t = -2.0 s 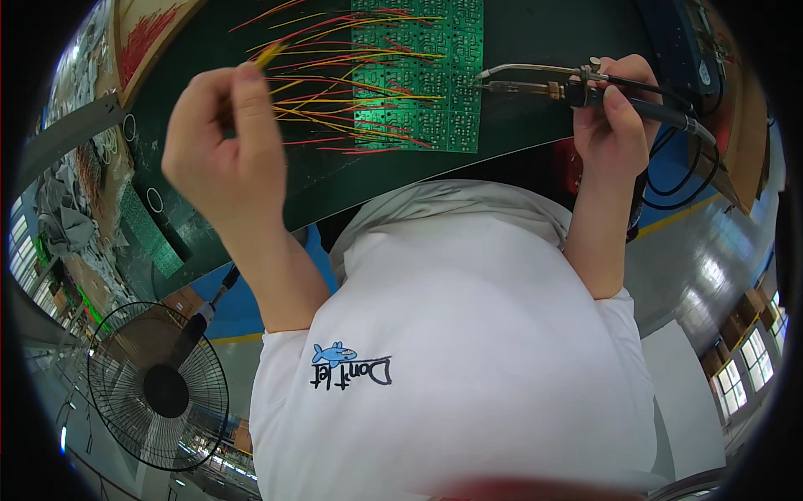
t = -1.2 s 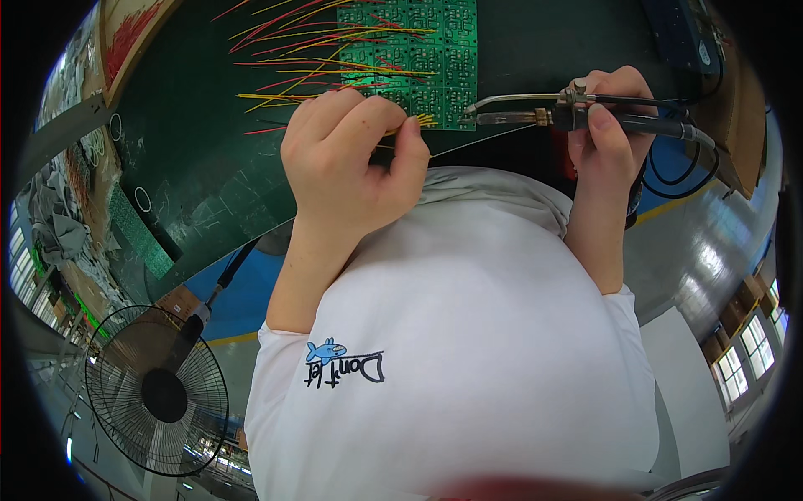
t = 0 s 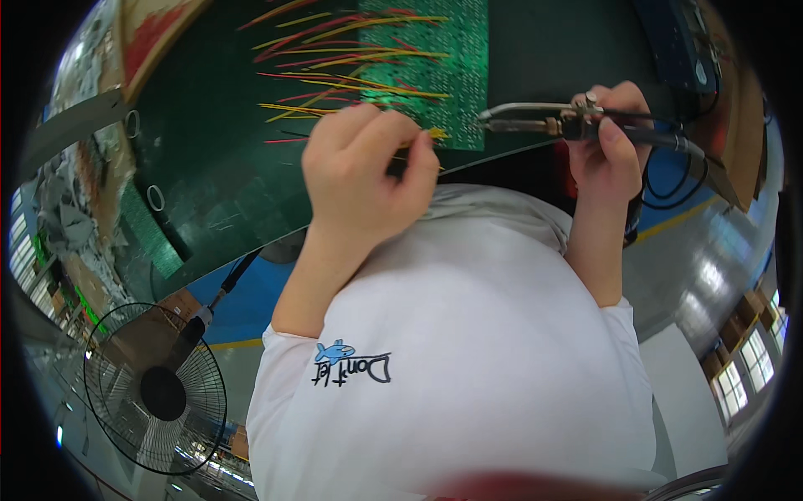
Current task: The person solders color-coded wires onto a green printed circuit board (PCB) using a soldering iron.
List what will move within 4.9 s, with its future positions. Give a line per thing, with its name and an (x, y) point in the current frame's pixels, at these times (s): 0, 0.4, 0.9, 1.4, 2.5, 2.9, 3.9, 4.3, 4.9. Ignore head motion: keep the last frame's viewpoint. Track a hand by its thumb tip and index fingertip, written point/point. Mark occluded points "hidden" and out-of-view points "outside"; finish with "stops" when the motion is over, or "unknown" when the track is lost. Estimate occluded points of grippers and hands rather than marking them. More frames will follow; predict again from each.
soldering iron with solder feed tube: (572, 128) (589, 122) (582, 122) (582, 127) (578, 133) (581, 129) (580, 135) stops
bundle of yellow wires: (429, 134) (441, 112) outside outside outside outside hidden hidden hidden
bundle of red wires: hidden outside outside outside outside outside (164, 57) (396, 144) (428, 153)
left hand: (421, 142)/(414, 148) (413, 129)/(390, 135) unknown
right hand: (607, 130)/(606, 117) (612, 127)/(615, 119) (606, 118)/(608, 112) (609, 123)/(607, 119) (607, 130)/(604, 125) (609, 128)/(605, 122) (611, 138)/(604, 126) (618, 141)/(610, 128) (608, 138)/(608, 128)

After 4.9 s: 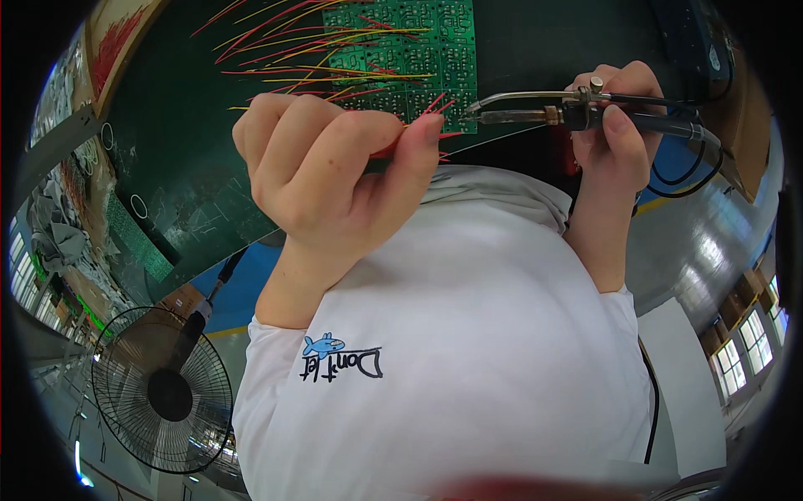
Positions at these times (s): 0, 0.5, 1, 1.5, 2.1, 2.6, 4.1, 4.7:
soldering iron with solder feed tube: (577, 115) (595, 118) (590, 115) (589, 109) (565, 106) (561, 105) (605, 93) (569, 76)
bundle of red wires: (394, 142) (373, 129) (390, 126) (380, 112) (380, 107) (381, 106) (407, 42) (404, 52)
left hand: (416, 109)/(390, 138) (405, 102)/(376, 127) (420, 98)/(397, 121) (428, 84)/(391, 108) (419, 82)/(390, 99) (418, 81)/(389, 98) (398, 31)/(373, 56) (388, 43)/(366, 59)
right hand: (609, 114)/(609, 102) (628, 118)/(625, 108) (621, 112)/(622, 98) (620, 106)/(622, 95) (603, 112)/(600, 94) (595, 113)/(597, 95) (647, 102)/(639, 80) (611, 83)/(605, 61)

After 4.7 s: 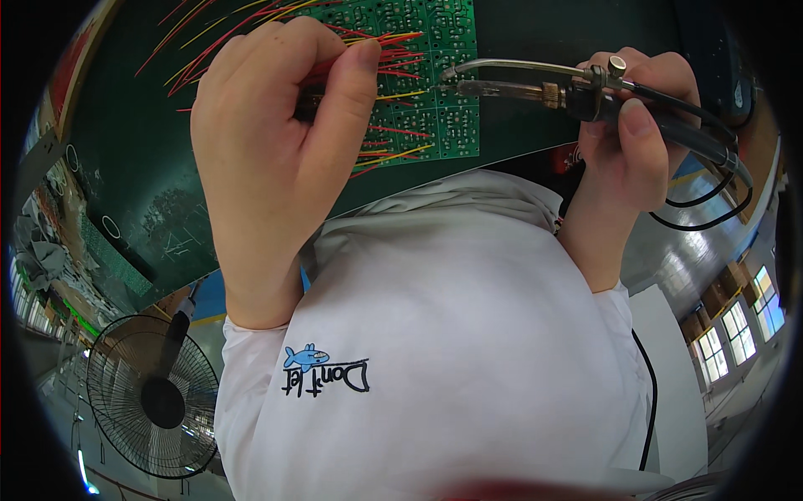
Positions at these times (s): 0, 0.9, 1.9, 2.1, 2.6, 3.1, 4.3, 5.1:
soldering iron with solder feed tube: (583, 100) (599, 95) (625, 78) (633, 60) (599, 56) (598, 56) (593, 45) (603, 40)
bundle of red wires: (383, 53) (386, 55) outside (340, 0) (336, 17) (326, 14) (327, 17) outside
left hand: (362, 50)/(335, 71) (367, 51)/(337, 67) outside outside/(343, 2) (354, 7)/(327, 21) (356, 4)/(324, 22) (355, 9)/(326, 21) outside
right hand: (633, 118)/(629, 89) (641, 110)/(636, 81) (664, 95)/(666, 74) (670, 74)/(669, 51) (642, 60)/(643, 45) (640, 56)/(637, 44) (637, 61)/(634, 35) (660, 62)/(643, 32)

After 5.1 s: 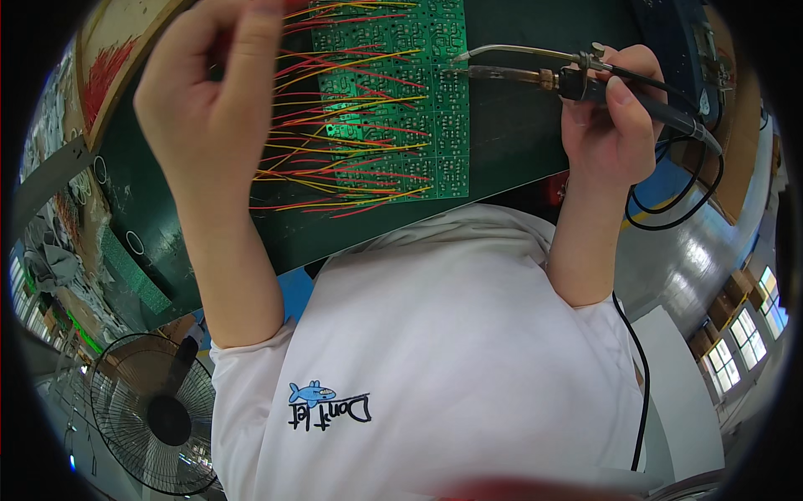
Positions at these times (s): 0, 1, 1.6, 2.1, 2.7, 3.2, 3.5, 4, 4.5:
soldering iron with solder feed tube: (572, 84) (566, 53) (555, 51) (572, 46) (585, 50) (602, 88) (586, 99) (582, 98) (575, 99)
green circuit board with red and yellow wires: (395, 98) (395, 98) (395, 98) (395, 98) (413, 129) stops
bundle of red wires: (284, 6) (353, 45) (356, 47) (356, 47) (375, 98) (382, 107) (389, 140) (387, 154) (390, 154)
left hand: (260, 8)/(255, 18) (379, 35)/(359, 44) (381, 36)/(360, 45) (380, 37)/(360, 43) (404, 85)/(381, 91) (404, 108)/(383, 94) (395, 113)/(393, 97) (404, 113)/(410, 93) (406, 115)/(408, 95)
right hand: (621, 93)/(605, 70) (604, 56)/(600, 38) (593, 52)/(588, 35) (620, 56)/(600, 35) (635, 61)/(620, 43) (644, 92)/(633, 76) (627, 105)/(621, 80) (624, 106)/(619, 82) (617, 107)/(615, 82)

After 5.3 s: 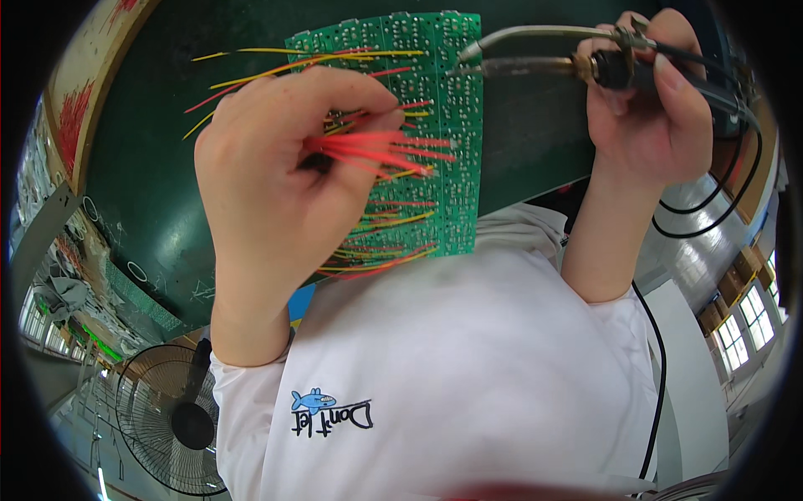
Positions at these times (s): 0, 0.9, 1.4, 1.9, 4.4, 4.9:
soldering iron with solder feed tube: (612, 68) (604, 38) (598, 33) (592, 46) (591, 45) (600, 38)
bundle of red wires: (368, 148) (311, 3) (367, 31) (364, 37) (376, 43) (391, 45)
left hand: (375, 117)/(370, 98) outside/(259, 6) (343, 12)/(318, 43) (337, 24)/(318, 60) (347, 35)/(331, 64) (367, 38)/(346, 64)
right hand: (669, 83)/(652, 59) (651, 41)/(647, 41) (642, 28)/(639, 21) (634, 45)/(631, 29) (644, 59)/(630, 34) (652, 54)/(639, 34)

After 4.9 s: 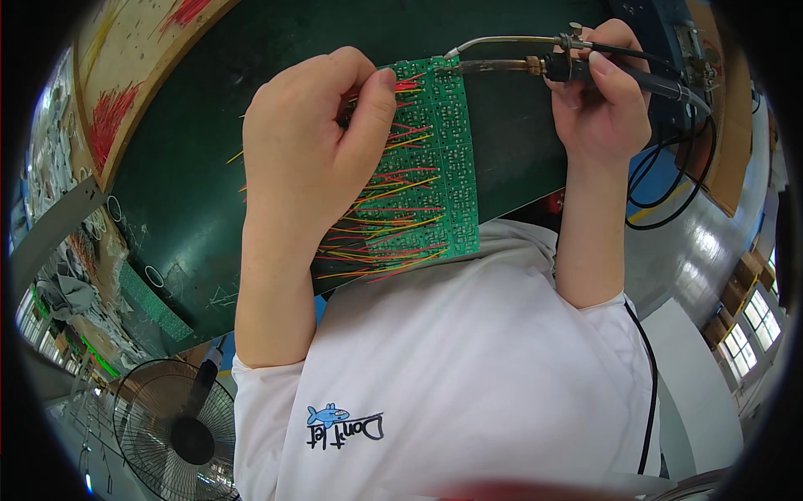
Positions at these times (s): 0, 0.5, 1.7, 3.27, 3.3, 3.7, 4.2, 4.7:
soldering iron with solder feed tube: (560, 66) (590, 73) (587, 73) (562, 93) (563, 94) (567, 96) (557, 99) (552, 97)
green circuit board with red and yellow wires: (408, 163) (408, 163) (388, 180) (397, 192) stops
bundle of red wires: (401, 85) (349, 63) (379, 71) (375, 125) stops
left hand: (384, 80)/(367, 99) (333, 54)/(313, 64) (367, 88)/(353, 74) (400, 96)/(388, 109) (400, 97)/(388, 109) (407, 101)/(391, 114) (402, 104)/(389, 114) (398, 101)/(386, 114)
right hand: (602, 70)/(590, 56) (629, 73)/(618, 61) (628, 80)/(615, 67) (603, 98)/(594, 76) (602, 97)/(593, 77) (605, 100)/(598, 80) (596, 99)/(591, 74) (591, 95)/(588, 74)

